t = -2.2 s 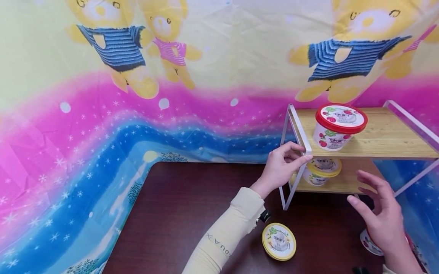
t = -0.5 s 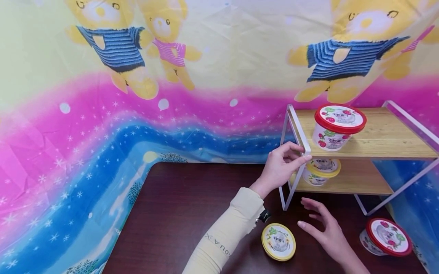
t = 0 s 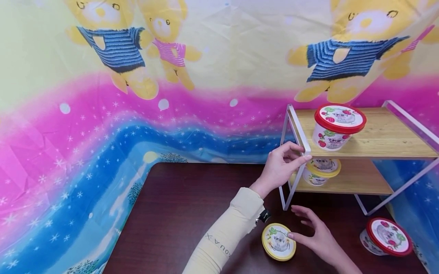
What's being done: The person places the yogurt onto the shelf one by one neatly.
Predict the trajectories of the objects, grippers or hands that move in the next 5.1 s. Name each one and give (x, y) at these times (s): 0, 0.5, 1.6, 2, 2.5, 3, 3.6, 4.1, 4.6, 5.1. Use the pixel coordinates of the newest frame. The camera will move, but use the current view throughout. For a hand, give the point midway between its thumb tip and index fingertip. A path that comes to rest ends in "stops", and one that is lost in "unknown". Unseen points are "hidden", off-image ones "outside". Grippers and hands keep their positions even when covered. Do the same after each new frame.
yogurt cup with yellow-rimmed lid: (278, 241) (278, 241) (278, 241) (278, 241) (278, 241) (279, 238) (282, 235) (286, 230) (291, 227) (297, 222)
right hand: (293, 220) (283, 231) (278, 241) (278, 241) (279, 243) (281, 240) (283, 236) (288, 231) (293, 227) (300, 221)

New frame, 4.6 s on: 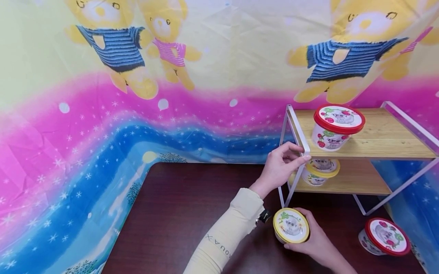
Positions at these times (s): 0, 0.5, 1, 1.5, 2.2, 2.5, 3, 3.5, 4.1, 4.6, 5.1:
yogurt cup with yellow-rimmed lid: (290, 227) (296, 222) (305, 215) (308, 212) (316, 210) (322, 208) (332, 205) (342, 203) (352, 197) (360, 193) (367, 187)
right hand: (292, 227) (299, 221) (308, 214) (312, 210) (320, 207) (327, 206) (337, 201) (347, 199) (360, 197) (368, 191) (374, 185)

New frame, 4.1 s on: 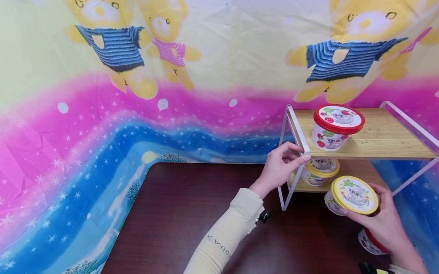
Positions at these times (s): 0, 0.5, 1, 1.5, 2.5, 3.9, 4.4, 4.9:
yogurt cup with yellow-rimmed lid: (351, 197) (359, 193) (366, 187) (369, 180) (368, 175) (366, 170) stops
right hand: (360, 197) (367, 191) (373, 185) (377, 178) (376, 170) (375, 161) stops

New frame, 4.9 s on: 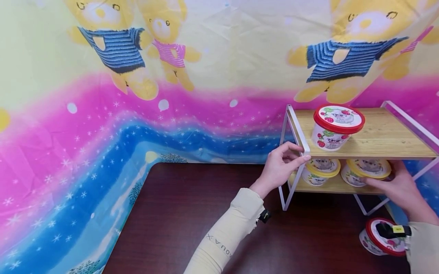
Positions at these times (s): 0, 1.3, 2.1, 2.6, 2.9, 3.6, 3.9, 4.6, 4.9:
right hand: (375, 161) (376, 159) (382, 157) (387, 162) (389, 165) (399, 173) (402, 178) (408, 191) (409, 194)

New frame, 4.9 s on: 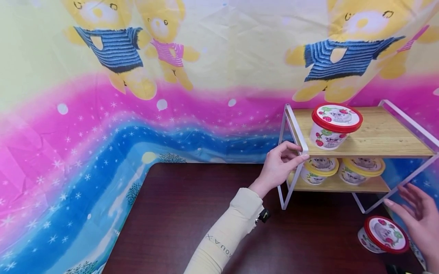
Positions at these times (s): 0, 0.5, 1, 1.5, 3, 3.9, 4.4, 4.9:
right hand: (406, 192) (403, 196) (397, 204) (393, 211) (395, 230) (400, 235) (396, 237) (392, 236)

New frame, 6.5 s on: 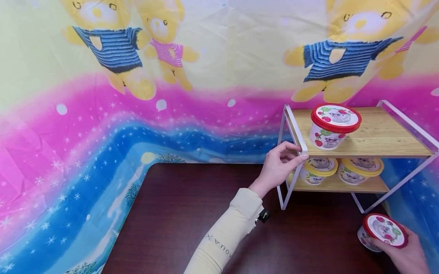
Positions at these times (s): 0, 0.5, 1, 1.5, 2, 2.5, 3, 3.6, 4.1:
yogurt cup with red-rimmed lid: (382, 232) (382, 229) (382, 226) (384, 222) (384, 216) (386, 208) (387, 205) (390, 202) (393, 197)
right hand: (392, 236) (393, 232) (394, 228) (396, 223) (397, 215) (399, 207) (398, 204) (402, 201) (403, 197)

